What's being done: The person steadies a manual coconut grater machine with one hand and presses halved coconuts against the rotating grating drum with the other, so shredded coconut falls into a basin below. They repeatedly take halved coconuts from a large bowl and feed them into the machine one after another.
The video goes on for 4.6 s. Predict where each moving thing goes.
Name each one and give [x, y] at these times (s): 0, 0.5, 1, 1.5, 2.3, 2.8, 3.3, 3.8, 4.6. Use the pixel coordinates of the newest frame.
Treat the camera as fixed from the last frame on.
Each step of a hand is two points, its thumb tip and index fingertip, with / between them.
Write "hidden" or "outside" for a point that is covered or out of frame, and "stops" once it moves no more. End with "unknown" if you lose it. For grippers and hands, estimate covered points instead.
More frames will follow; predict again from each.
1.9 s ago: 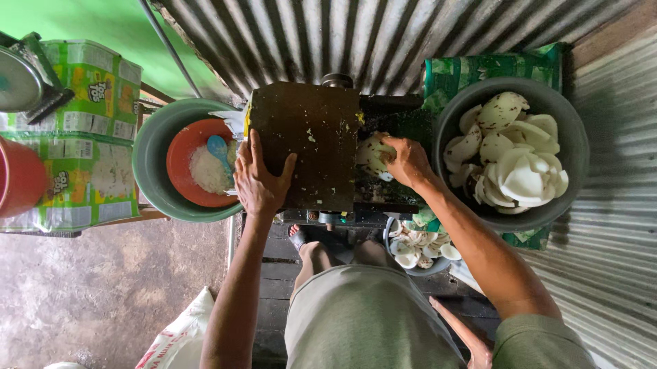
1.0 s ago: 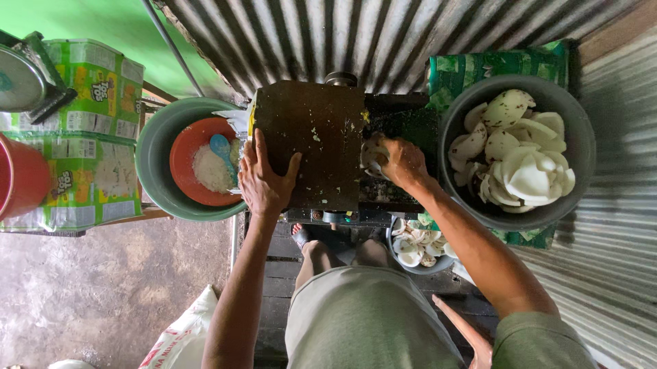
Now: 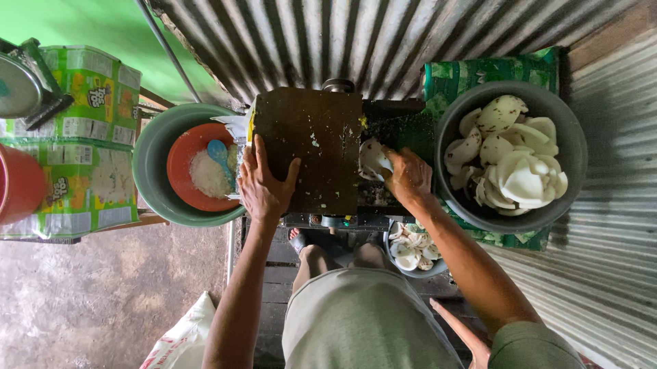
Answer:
left hand: [298, 162]/[253, 136] [298, 161]/[252, 135] [297, 162]/[251, 136] [286, 158]/[255, 128] outside/[316, 301] [265, 237]/[205, 167] [283, 160]/[234, 147] [284, 158]/[234, 149] [285, 159]/[241, 150]
right hand: [382, 172]/[383, 148] [379, 172]/[380, 148] [379, 170]/[377, 147] [388, 167]/[378, 148] [390, 164]/[390, 149] [377, 162]/[384, 152] [370, 165]/[375, 153] [376, 144]/[371, 145] [385, 153]/[372, 143]

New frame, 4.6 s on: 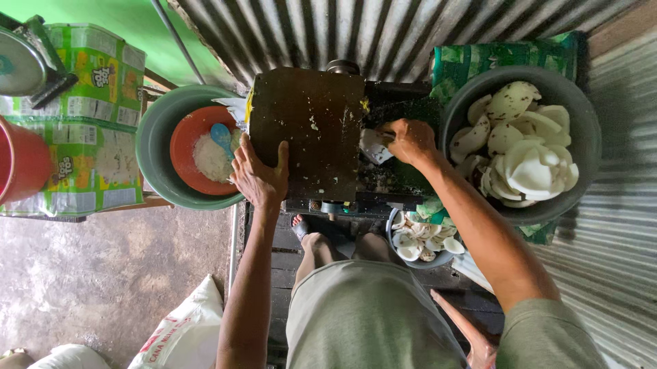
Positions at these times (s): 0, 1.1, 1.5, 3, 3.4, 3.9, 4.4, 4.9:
right hand: [390, 140]/[377, 130] [375, 140]/[385, 132] [383, 149]/[389, 135] [384, 150]/[384, 146] [381, 149]/[378, 142] [379, 143]/[375, 140] [377, 142]/[375, 130] [377, 129]/[378, 126]

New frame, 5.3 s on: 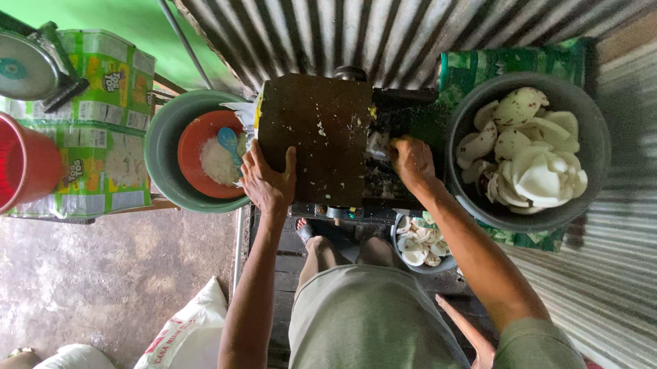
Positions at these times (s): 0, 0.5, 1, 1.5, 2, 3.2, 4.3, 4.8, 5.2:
curved speckled coconut piece: [477, 144] [477, 144] [477, 144] [477, 144] [477, 144] [479, 127] [401, 155] [387, 151] [383, 151]
left hand: [294, 149]/[252, 139] [294, 150]/[251, 139] [294, 150]/[251, 140] [291, 148]/[250, 138] [288, 148]/[247, 138] [276, 147]/[237, 139] [295, 142]/[256, 136] stops
right hand: [398, 146]/[392, 137] [389, 150]/[381, 143] [387, 147]/[378, 142] [381, 141]/[375, 137] [378, 128]/[372, 130] [477, 154]/[468, 135] [413, 147]/[404, 134] [403, 150]/[396, 136] [396, 149]/[389, 136]

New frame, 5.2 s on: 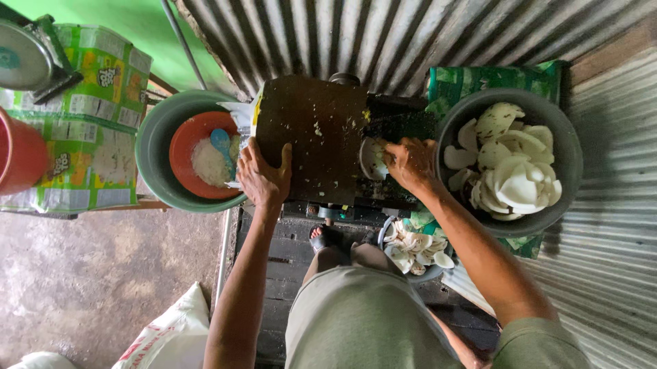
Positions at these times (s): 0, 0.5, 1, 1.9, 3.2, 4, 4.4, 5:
right hand: [386, 156]/[379, 143] [383, 156]/[381, 149] [380, 152]/[372, 140] [376, 145]/[373, 140] [377, 157]/[380, 140] [370, 155]/[378, 141] [383, 154]/[380, 140] [376, 162]/[382, 144]

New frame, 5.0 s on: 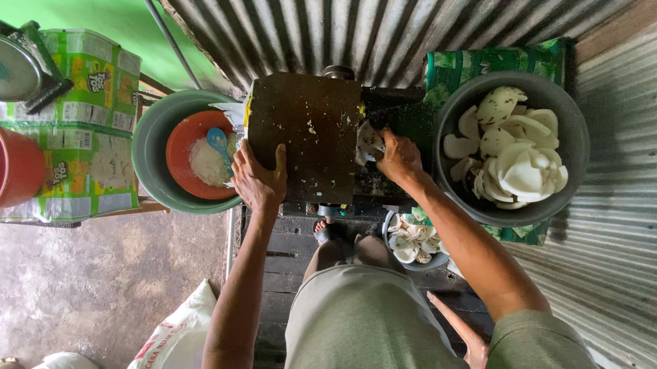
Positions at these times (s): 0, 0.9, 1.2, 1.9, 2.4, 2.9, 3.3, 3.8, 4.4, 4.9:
right hand: [376, 154]/[382, 135] [377, 161]/[375, 138] [372, 158]/[372, 142] [362, 161]/[363, 143] [376, 141]/[373, 136] [368, 139]/[377, 127] [375, 139]/[372, 125] [372, 149]/[372, 132] [382, 143]/[379, 148] [371, 129]/[375, 122]

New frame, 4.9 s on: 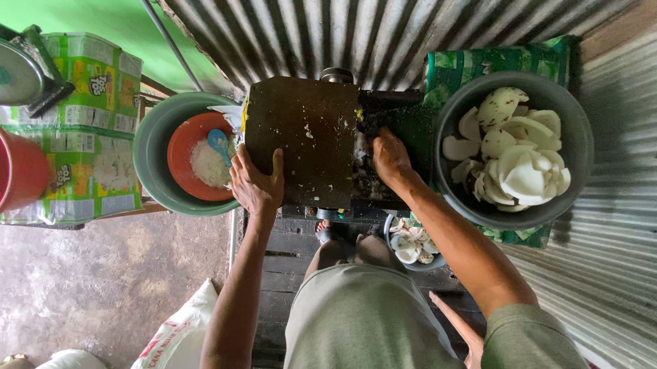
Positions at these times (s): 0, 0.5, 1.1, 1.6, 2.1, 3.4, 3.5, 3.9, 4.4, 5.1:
small white coconut piece: [459, 149] [459, 149] [459, 149] [459, 149] [459, 149] [459, 149] [459, 149] [459, 149] [448, 147] [395, 150]
right hand: [371, 130]/[375, 123] [372, 138]/[369, 141] [374, 146]/[368, 141] [377, 144]/[372, 144] [374, 140]/[376, 138] [365, 142]/[362, 139] [366, 138]/[373, 146] [388, 125]/[384, 123] [438, 159]/[438, 145] [408, 148]/[398, 132]

